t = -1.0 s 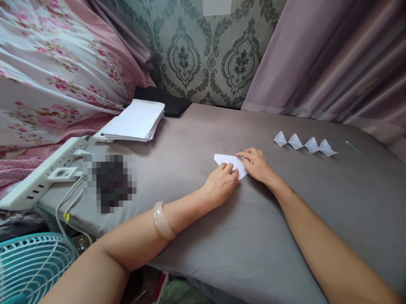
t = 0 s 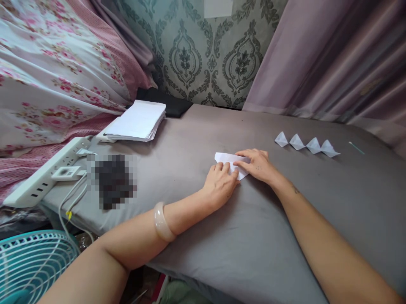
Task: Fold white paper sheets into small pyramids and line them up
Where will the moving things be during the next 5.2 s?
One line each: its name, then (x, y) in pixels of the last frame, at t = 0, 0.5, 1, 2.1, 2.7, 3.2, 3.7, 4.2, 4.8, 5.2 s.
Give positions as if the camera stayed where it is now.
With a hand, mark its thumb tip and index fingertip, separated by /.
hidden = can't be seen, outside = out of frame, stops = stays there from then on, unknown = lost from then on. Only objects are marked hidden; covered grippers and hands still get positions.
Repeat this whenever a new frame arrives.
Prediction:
white folded paper sheet: (233, 161) (234, 164) (234, 167) (236, 167) (236, 167) (236, 166) (235, 166) (237, 167) (238, 166) (241, 158)
left hand: (239, 181)/(236, 174) (238, 178)/(229, 174) (222, 160)/(224, 156) (222, 160)/(222, 162) (219, 161)/(222, 165) (230, 169)/(229, 163) (229, 172)/(225, 168) (226, 163)/(217, 171) (223, 158)/(219, 156) (227, 153)/(222, 155)
right hand: (236, 161)/(234, 158) (236, 163)/(235, 162) (238, 163)/(236, 163) (250, 165)/(245, 167) (258, 170)/(246, 171) (237, 170)/(237, 162) (239, 174)/(243, 164) (255, 169)/(254, 176) (256, 167)/(256, 150) (260, 162)/(258, 150)

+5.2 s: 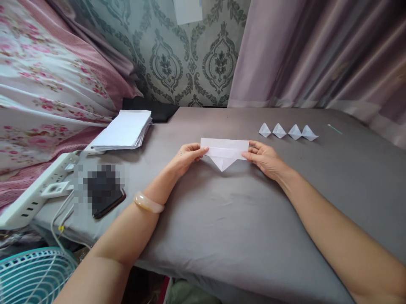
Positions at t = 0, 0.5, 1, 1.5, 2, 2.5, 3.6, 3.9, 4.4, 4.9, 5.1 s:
white folded paper sheet: (224, 152) (225, 156) (223, 151) (227, 161) stops
left hand: (209, 149)/(207, 152) (211, 153)/(210, 152) (206, 151)/(207, 152) (212, 165)/(208, 168) (209, 164)/(207, 166) (210, 162)/(206, 167) (208, 160)/(202, 167) (208, 162)/(205, 163) (211, 164)/(227, 164) (211, 164)/(224, 164) (210, 166)/(220, 164)
right hand: (242, 153)/(241, 143) (243, 153)/(240, 153) (245, 153)/(244, 157) (246, 166)/(244, 169) (245, 164)/(246, 169) (243, 163)/(248, 169) (243, 164)/(247, 168) (243, 164)/(249, 170) (247, 165)/(250, 164) (237, 173)/(235, 170) (224, 178)/(223, 164)

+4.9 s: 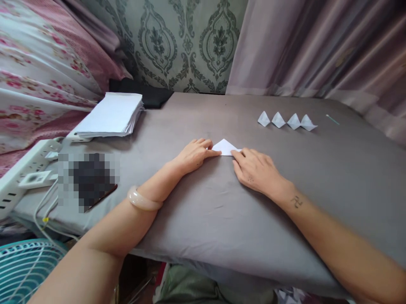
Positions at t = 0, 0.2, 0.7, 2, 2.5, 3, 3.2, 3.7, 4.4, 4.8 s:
white folded paper sheet: (225, 148) (225, 148) (224, 148) (237, 139) (251, 158) (230, 145) (219, 140) (211, 143) (212, 153) (214, 156)
left hand: (209, 153)/(222, 153) (208, 155)/(218, 153) (199, 161)/(206, 160) (221, 145)/(220, 148) (243, 157)/(239, 158) (226, 139)/(225, 136) (215, 132)/(215, 129) (209, 129)/(210, 125) (215, 132)/(217, 129) (216, 133)/(217, 131)
right hand: (236, 162)/(233, 159) (223, 167)/(221, 153) (231, 165)/(234, 157) (248, 147)/(251, 130) (248, 153)/(244, 152) (241, 147)/(241, 140) (228, 143)/(220, 131) (218, 142)/(211, 121) (219, 130)/(217, 122) (220, 129)/(215, 126)

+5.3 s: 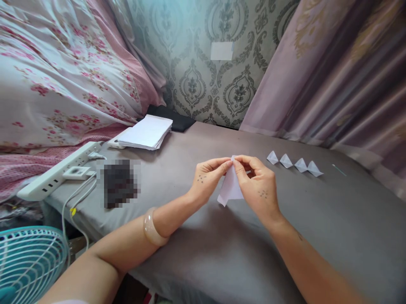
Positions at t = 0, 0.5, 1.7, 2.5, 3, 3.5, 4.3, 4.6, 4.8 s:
white folded paper sheet: (231, 185) (233, 189) (233, 189) (230, 188) (224, 187) (221, 186) (230, 194) (230, 195) (230, 198)
left hand: (234, 162)/(235, 161) (235, 164)/(236, 163) (231, 158)/(231, 161) (230, 161)/(227, 163) (228, 159)/(225, 163) (231, 159)/(232, 162) (234, 163)/(228, 169) (233, 164)/(227, 170) (231, 168)/(225, 174)
right hand: (236, 162)/(233, 161) (236, 164)/(231, 164) (229, 166)/(227, 165) (230, 165)/(229, 160) (232, 169)/(224, 158) (237, 179)/(227, 158) (228, 169)/(227, 172) (226, 170)/(223, 176) (225, 174)/(224, 180)

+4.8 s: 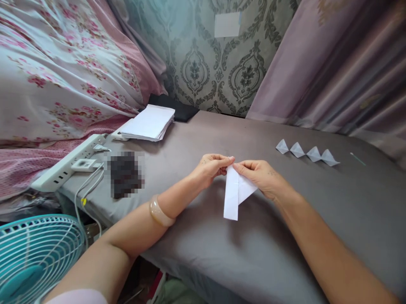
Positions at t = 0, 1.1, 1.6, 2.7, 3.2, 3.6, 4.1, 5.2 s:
white folded paper sheet: (237, 189) (263, 160) (265, 160) (237, 167) (240, 170) (241, 170) (237, 169) (229, 170)
left hand: (237, 158)/(232, 165) (243, 172)/(238, 174) (247, 175)/(241, 176) (240, 148)/(237, 150) (234, 144)/(239, 148) (237, 145)/(238, 148) (235, 144)/(237, 148) (232, 143)/(237, 144)
right hand: (231, 165)/(230, 171) (283, 140)/(261, 141) (264, 146)/(261, 147) (244, 158)/(248, 155) (245, 156)/(247, 147) (246, 156)/(249, 147) (247, 157)/(239, 146) (238, 150)/(234, 145)

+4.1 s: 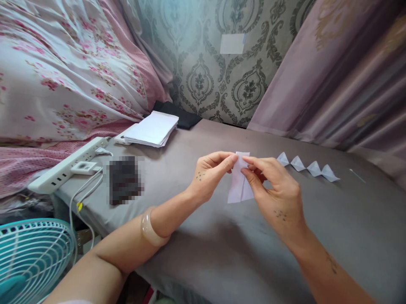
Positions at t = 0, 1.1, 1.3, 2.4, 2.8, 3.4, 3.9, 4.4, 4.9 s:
white folded paper sheet: (240, 182) (231, 182) (229, 182) (233, 185) (237, 190) (231, 186) (234, 183) (233, 184) (229, 185)
left hand: (239, 157)/(240, 160) (236, 155)/(240, 156) (234, 155)/(239, 156) (238, 157)/(242, 157) (240, 159)/(245, 159) (237, 155)/(241, 158) (233, 152)/(236, 155) (236, 157)/(235, 159) (234, 155)/(230, 160)
right hand: (250, 170)/(242, 158) (241, 163)/(238, 157) (238, 160)/(236, 157) (238, 160)/(237, 158) (243, 161)/(239, 161) (236, 163)/(233, 174) (234, 164)/(237, 157) (233, 162)/(236, 155) (233, 164)/(232, 153)

